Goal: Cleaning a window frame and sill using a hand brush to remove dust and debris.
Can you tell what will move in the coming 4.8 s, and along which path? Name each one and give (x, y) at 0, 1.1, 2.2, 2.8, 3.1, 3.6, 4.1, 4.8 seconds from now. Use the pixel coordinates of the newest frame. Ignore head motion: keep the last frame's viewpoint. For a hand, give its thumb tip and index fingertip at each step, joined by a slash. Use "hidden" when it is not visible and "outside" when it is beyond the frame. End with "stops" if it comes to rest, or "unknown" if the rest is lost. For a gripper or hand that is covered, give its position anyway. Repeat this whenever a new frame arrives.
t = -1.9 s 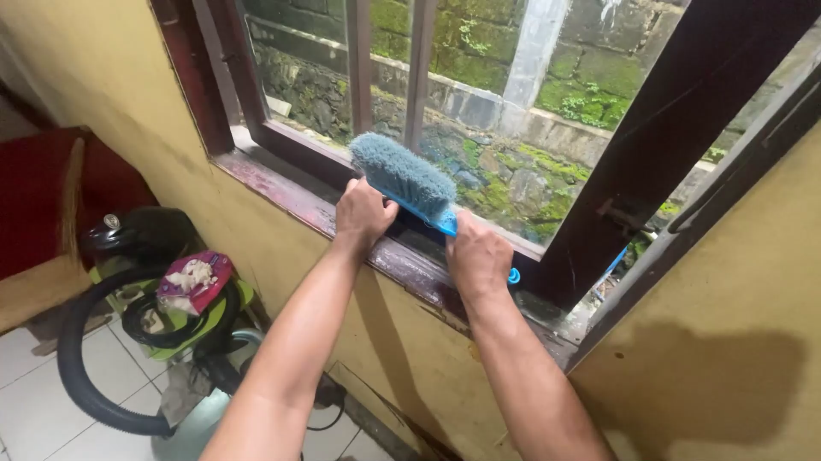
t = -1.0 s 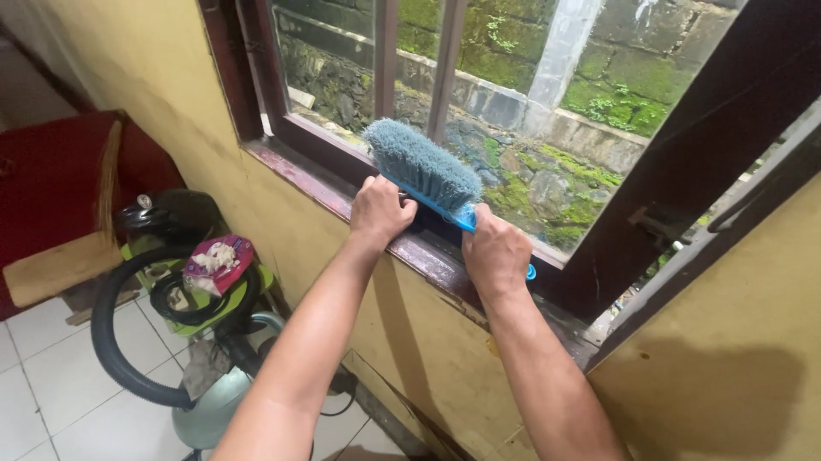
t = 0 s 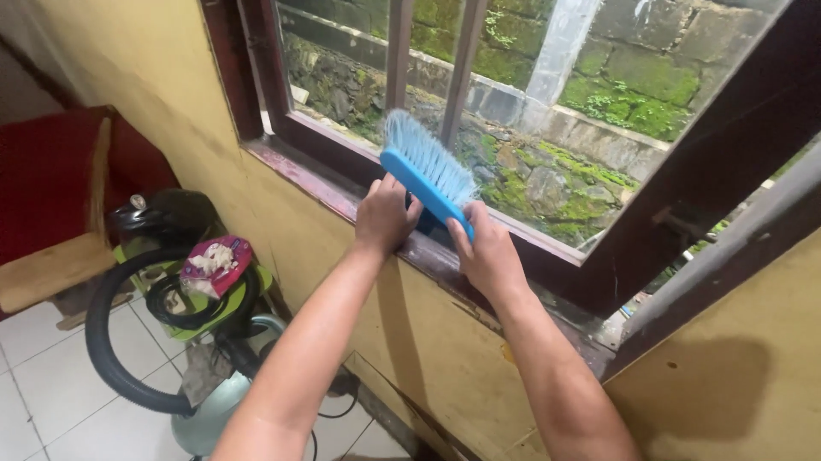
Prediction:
blue hand brush: (431, 182) (442, 168) (443, 164) (445, 161) (437, 162) (446, 195) (567, 104) outside
dark wooden window sash with glass panes: (468, 102) (472, 101) (474, 100) (477, 85) (477, 22) outside outside outside
left hand: (412, 202)/(403, 200) (420, 180)/(411, 191) (420, 184)/(410, 190) (419, 182)/(414, 184) (419, 176)/(410, 172) (425, 214)/(412, 196) (443, 234)/(427, 222) unknown
right hand: (451, 224)/(462, 220) (460, 211)/(470, 211) (461, 207)/(470, 208) (461, 205)/(470, 206) (449, 206)/(465, 203) (462, 240)/(475, 223) (591, 161)/(588, 166) outside

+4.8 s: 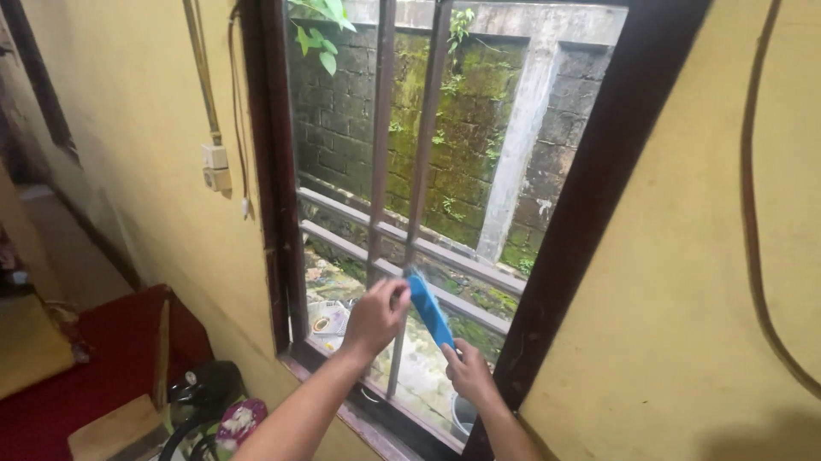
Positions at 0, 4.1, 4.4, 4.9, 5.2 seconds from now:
blue hand brush: (431, 315) (410, 402) (415, 381) (417, 402) (422, 410)
left hand: (406, 293)/(411, 291) outside outside outside outside
right hand: (443, 343)/(440, 349) (421, 435)/(424, 444) (422, 417)/(424, 420) (427, 438)/(428, 443) (430, 447)/(429, 451)

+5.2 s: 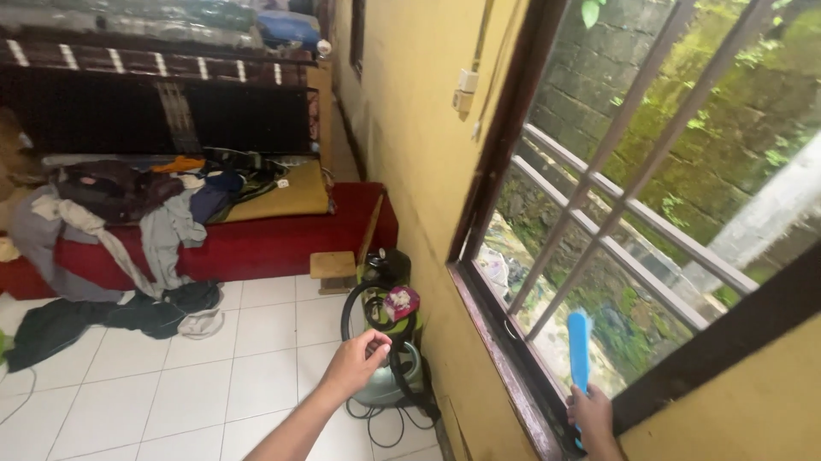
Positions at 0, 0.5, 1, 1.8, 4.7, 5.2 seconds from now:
blue hand brush: (580, 355) (567, 382) (573, 364) (562, 371) (574, 316) (569, 303)
left hand: (387, 347)/(391, 348) (415, 354)/(417, 355) (458, 343)/(459, 344) (451, 348)/(450, 352) unknown
right hand: (574, 386)/(570, 389) (566, 415)/(564, 412) (571, 399)/(570, 397) (565, 408)/(561, 404) (578, 348)/(578, 343) (574, 340)/(577, 332)

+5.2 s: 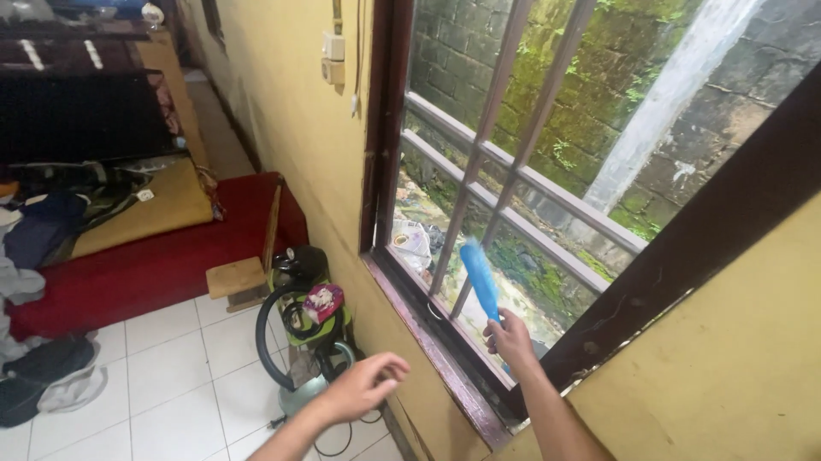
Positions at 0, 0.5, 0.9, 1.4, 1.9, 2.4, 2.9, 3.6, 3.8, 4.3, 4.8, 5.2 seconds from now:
blue hand brush: (481, 282) (483, 271) (491, 275) (489, 281) (480, 291) (469, 294) (484, 267) (501, 212) (488, 226) (495, 184) (471, 219) (466, 250)
left hand: (396, 383)/(409, 375) (324, 406)/(328, 402) (309, 429)/(312, 426) (303, 433)/(307, 432) (303, 420)/(306, 420) (310, 422)/(315, 420) (296, 443)/(299, 442) (274, 447)/(275, 449) (273, 448)/(277, 447) (265, 448)/(269, 447) (269, 430)/(270, 431) (277, 428)/(288, 416)
right hand: (491, 320)/(493, 309) (492, 314)/(493, 298) (500, 315)/(507, 299) (502, 317)/(510, 302) (493, 322)/(501, 309) (482, 323)/(478, 320) (489, 304)/(500, 287) (503, 260)/(513, 246) (494, 270)/(496, 263) (494, 239)/(497, 230) (479, 260)/(482, 249) (477, 279)/(476, 280)

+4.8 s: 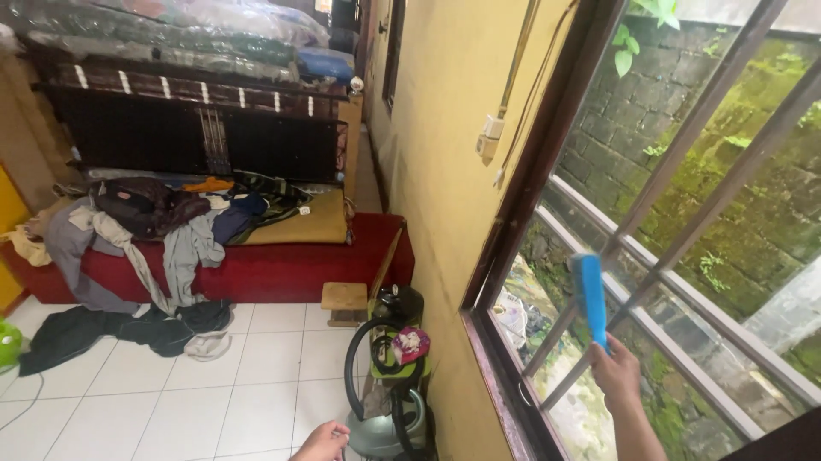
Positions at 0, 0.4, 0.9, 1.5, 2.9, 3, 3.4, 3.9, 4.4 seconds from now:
blue hand brush: (593, 301) (579, 331) (600, 373) (605, 337) (577, 303) (602, 266) (572, 321) (596, 321) (636, 252)
left hand: (349, 434)/(349, 436) (358, 435)/(369, 428) (300, 460)/(326, 447) (319, 450)/(342, 437) (394, 382)/(407, 381) (394, 371)/(407, 368) (398, 372)/(413, 368) (414, 386)/(429, 383) (445, 365)/(458, 362)
right hand: (593, 345)/(598, 335) (585, 365)/(583, 367) (590, 411)/(602, 410) (597, 388)/(608, 377) (582, 335)/(584, 332) (603, 311)/(611, 299) (579, 354)/(582, 357) (597, 371)/(597, 372) (621, 311)/(623, 312)

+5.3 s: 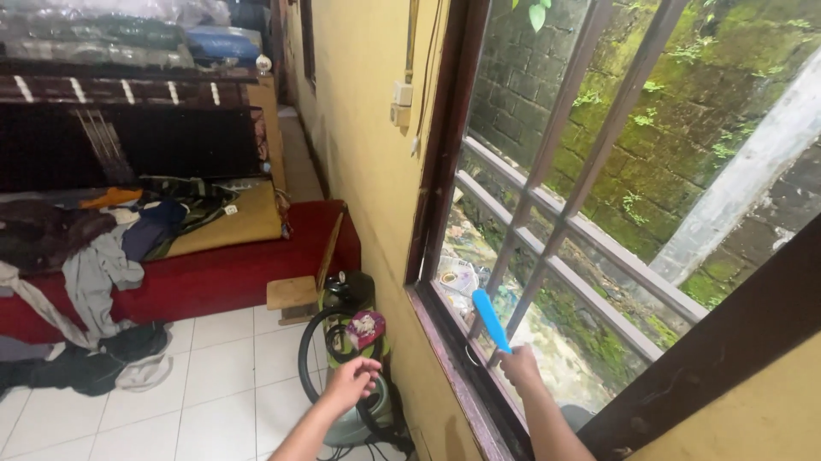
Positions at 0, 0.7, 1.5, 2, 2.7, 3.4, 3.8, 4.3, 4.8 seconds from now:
blue hand brush: (491, 321) (505, 291) (525, 259) (527, 267) (533, 266) (529, 274) (535, 262) (514, 288) (509, 301)
left hand: (367, 373)/(380, 369) (364, 376)/(379, 371) (363, 372)/(377, 368) (387, 365)/(402, 360) (395, 370)/(410, 366) (401, 371)/(414, 369) (397, 373)/(411, 369) (393, 378)/(406, 373) (391, 381)/(406, 376)
right hand: (502, 350)/(505, 363) (517, 324)/(518, 333) (526, 304)/(528, 318) (531, 309)/(528, 318) (536, 312)/(533, 314) (534, 322)/(533, 317) (539, 311)/(544, 301) (524, 326)/(525, 322) (518, 333)/(515, 335)

